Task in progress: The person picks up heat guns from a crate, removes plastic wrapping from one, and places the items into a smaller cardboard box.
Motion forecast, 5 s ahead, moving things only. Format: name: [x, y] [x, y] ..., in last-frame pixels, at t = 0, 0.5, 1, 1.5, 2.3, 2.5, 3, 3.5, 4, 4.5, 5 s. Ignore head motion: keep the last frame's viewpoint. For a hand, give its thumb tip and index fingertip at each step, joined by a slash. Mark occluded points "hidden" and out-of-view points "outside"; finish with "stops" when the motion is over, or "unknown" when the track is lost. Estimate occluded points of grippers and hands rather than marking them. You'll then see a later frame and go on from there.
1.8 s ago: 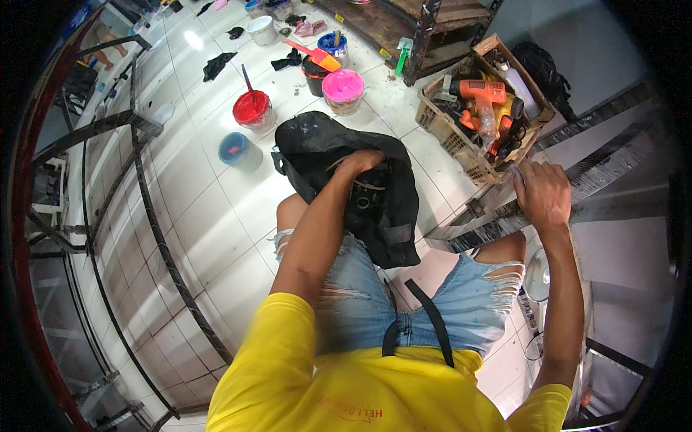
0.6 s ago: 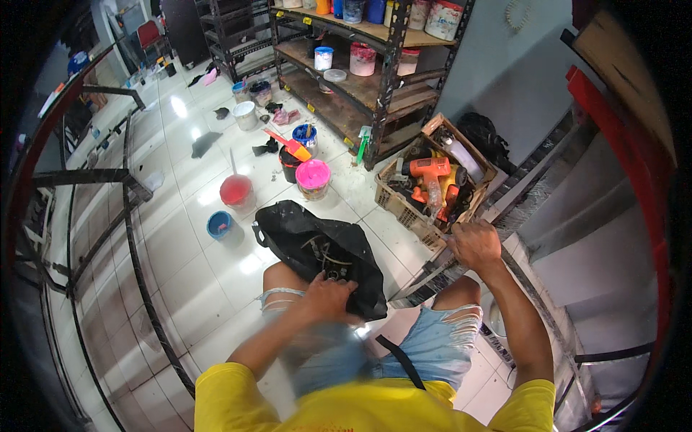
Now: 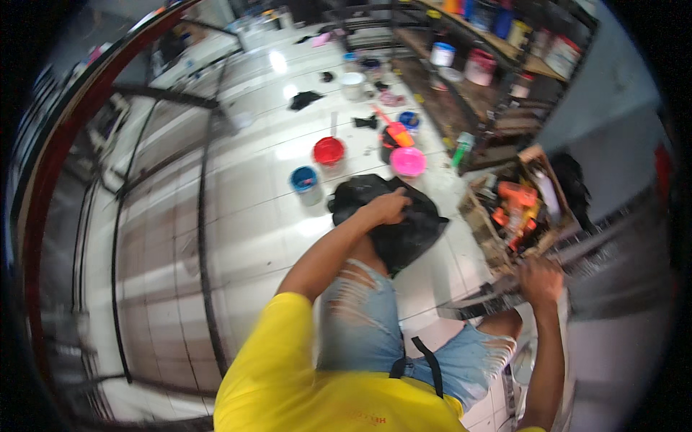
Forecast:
black fabric tool bag: [396, 219] [388, 219] [377, 234] [313, 274] [303, 271] stops
orange heat gun: [517, 195] [517, 195] [517, 195] [517, 195] [513, 197] [521, 198] [537, 194] [511, 194] [503, 164] [499, 195] [469, 214]
clear plastic wrap: [515, 221] [515, 221] [515, 221] [515, 221] [511, 218] [517, 216] [526, 215] [501, 222] [478, 233] [466, 272] [445, 294]
left hand: [401, 218]/[405, 208] [385, 225]/[380, 208] [355, 268]/[352, 265] [271, 279]/[267, 273] [520, 228]/[511, 222] [524, 226]/[519, 226] [530, 224]/[524, 215] [504, 230]/[502, 227] [490, 216]/[488, 209] [474, 249]/[483, 244] [450, 249]/[468, 254]
right hand: [522, 267]/[531, 263] [528, 263]/[535, 252] [530, 271]/[537, 265] [531, 269]/[535, 266] [524, 282]/[532, 275] [528, 287]/[535, 281] [523, 278]/[532, 275] [522, 274]/[532, 274] [523, 269]/[532, 270] [522, 262]/[531, 261] [471, 274]/[456, 273]

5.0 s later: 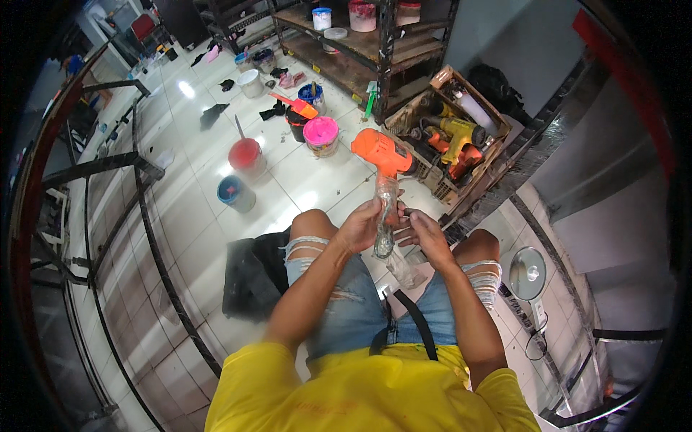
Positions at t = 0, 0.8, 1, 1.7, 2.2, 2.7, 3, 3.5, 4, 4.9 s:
orange heat gun: [383, 154] [347, 160] [348, 156] [350, 157] [342, 164] [346, 160] [354, 162] [340, 163] [342, 164] [347, 161]
clear plastic wrap: [389, 243] [398, 249] [395, 249] [410, 264] [398, 289] [437, 224] [405, 253] [408, 224] [370, 263] [437, 210]
left hand: [377, 197]/[401, 194] [380, 188]/[386, 186] [383, 187]/[385, 184] [362, 174]/[375, 180] [359, 176]/[370, 182] [364, 175]/[376, 182] [368, 175]/[385, 180] [367, 179]/[378, 186] [372, 179]/[389, 185] [371, 179]/[388, 183]
right hand: [413, 213]/[399, 217] [400, 244]/[380, 259] [396, 245]/[376, 261] [420, 253]/[412, 263] [395, 285]/[392, 292] [466, 230]/[452, 226] [403, 262]/[399, 254] [431, 224]/[418, 214] [381, 274]/[378, 270] [455, 204]/[443, 192]

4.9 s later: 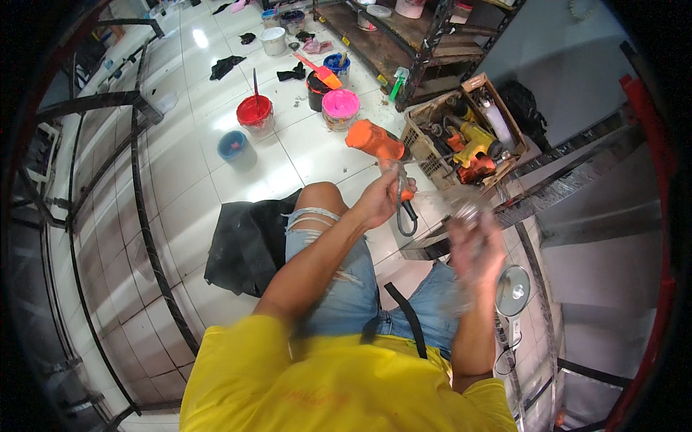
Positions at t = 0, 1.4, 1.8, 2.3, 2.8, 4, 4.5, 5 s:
orange heat gun: [376, 143] [384, 137] [426, 114] [395, 135] [397, 145] [373, 167] [382, 172] [376, 171]
clear plastic wrap: [463, 216] [453, 257] [477, 285] [468, 263] [425, 224] [416, 225] [435, 237] [428, 240]
left hand: [392, 166]/[407, 173] [386, 172]/[401, 174] [418, 172]/[441, 173] [382, 177]/[409, 179] [390, 179]/[411, 185] [404, 185]/[415, 184] [411, 195]/[419, 193] [409, 188]/[417, 188]
right hand: [480, 213]/[470, 199] [476, 259]/[462, 258] [515, 301]/[491, 288] [526, 287]/[518, 281] [424, 235]/[428, 216] [405, 235]/[424, 217] [434, 228]/[432, 221] [425, 236]/[430, 224]

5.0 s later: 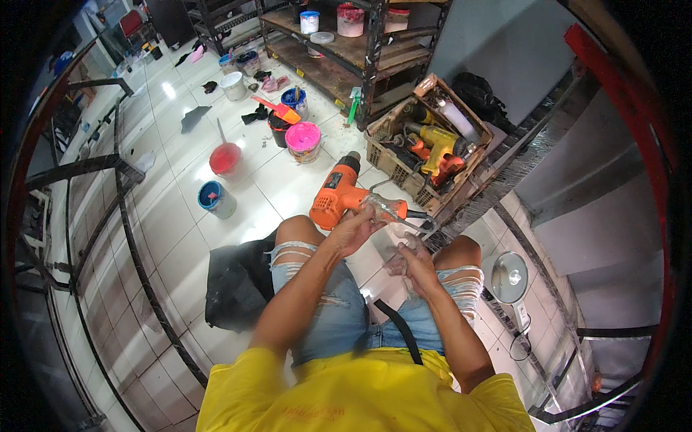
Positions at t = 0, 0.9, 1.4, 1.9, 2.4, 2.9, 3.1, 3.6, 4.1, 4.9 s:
orange heat gun: [338, 195] [352, 195] [372, 192] [366, 205] [363, 209] [354, 204] [354, 205] [341, 196] [334, 190] [337, 192]
clear plastic wrap: [407, 248] [389, 265] [401, 267] [401, 269] [404, 272] [404, 269] [422, 257] [444, 242] [411, 235] [444, 273]
left hand: [372, 205]/[381, 203] [391, 221]/[393, 204] [382, 233]/[383, 246] [372, 203]/[367, 191] [367, 198]/[367, 200] [364, 197]/[356, 195] [366, 198]/[357, 194] [342, 186]/[345, 185] [328, 175]/[341, 181] [327, 176]/[340, 183]
right hand: [401, 246]/[406, 232] [410, 218]/[398, 211] [414, 222]/[420, 206] [416, 226]/[420, 212] [412, 238]/[409, 238] [408, 249]/[399, 243] [437, 216]/[425, 213] [433, 184]/[438, 179] [423, 262]/[416, 250] [444, 295]/[463, 274]

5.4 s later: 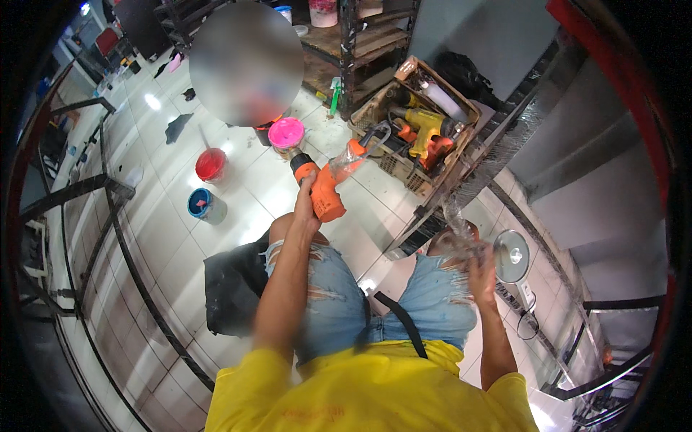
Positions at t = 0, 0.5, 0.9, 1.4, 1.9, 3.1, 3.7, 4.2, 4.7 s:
orange heat gun: [322, 188] [319, 191] [322, 191] [323, 189] [319, 190] [331, 198] [340, 218] [344, 212] [347, 197]
clear plastic wrap: [462, 232] [519, 262] [502, 280] [409, 237] [390, 267] [493, 240] [483, 108] [486, 141] [520, 223]
black plastic bag: [465, 75] [465, 75] [465, 75] [465, 75] [465, 75] [465, 75] [449, 74] [474, 94] [491, 176]
left hand: [312, 172]/[325, 177] [311, 175]/[324, 178] [312, 175]/[325, 179] [314, 174]/[324, 177] [313, 177]/[320, 180] [330, 184]/[335, 187] [342, 202]/[344, 209] [341, 199]/[342, 207] [343, 179]/[350, 184]
right hand: [469, 256]/[471, 250] [546, 251]/[539, 245] [519, 268]/[523, 257] [412, 220]/[414, 207] [400, 258]/[404, 242] [493, 209]/[494, 193] [482, 103]/[484, 98] [476, 133]/[484, 125] [521, 229]/[524, 212]

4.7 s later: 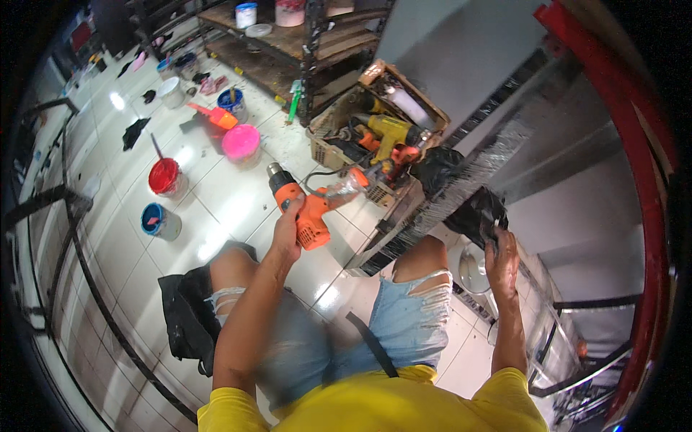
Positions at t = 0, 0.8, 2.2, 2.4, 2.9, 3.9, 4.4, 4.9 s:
orange heat gun: [305, 214] [295, 204] [329, 239] [314, 220] [291, 208] [296, 212] [296, 208] [285, 207]
clear plastic wrap: [490, 240] hidden [319, 287] [320, 306] [358, 293] [317, 268] [329, 270] hidden
black plastic bag: [463, 197] [395, 323] [339, 287] [329, 278] [325, 277] [325, 256] [329, 246] [325, 254]
left hand: [300, 196]/[308, 199] [289, 189]/[295, 193] [330, 221]/[339, 232] [312, 203]/[322, 211] [284, 188]/[297, 194] [289, 191]/[301, 196] [290, 190]/[302, 194] [282, 189]/[294, 194]
right hand: [490, 246]/[494, 228] [382, 398]/[362, 389] [327, 292]/[331, 284] [328, 311]/[335, 304] [353, 293]/[351, 291] [328, 272]/[329, 265] [331, 260]/[328, 255] [330, 286]/[333, 271]

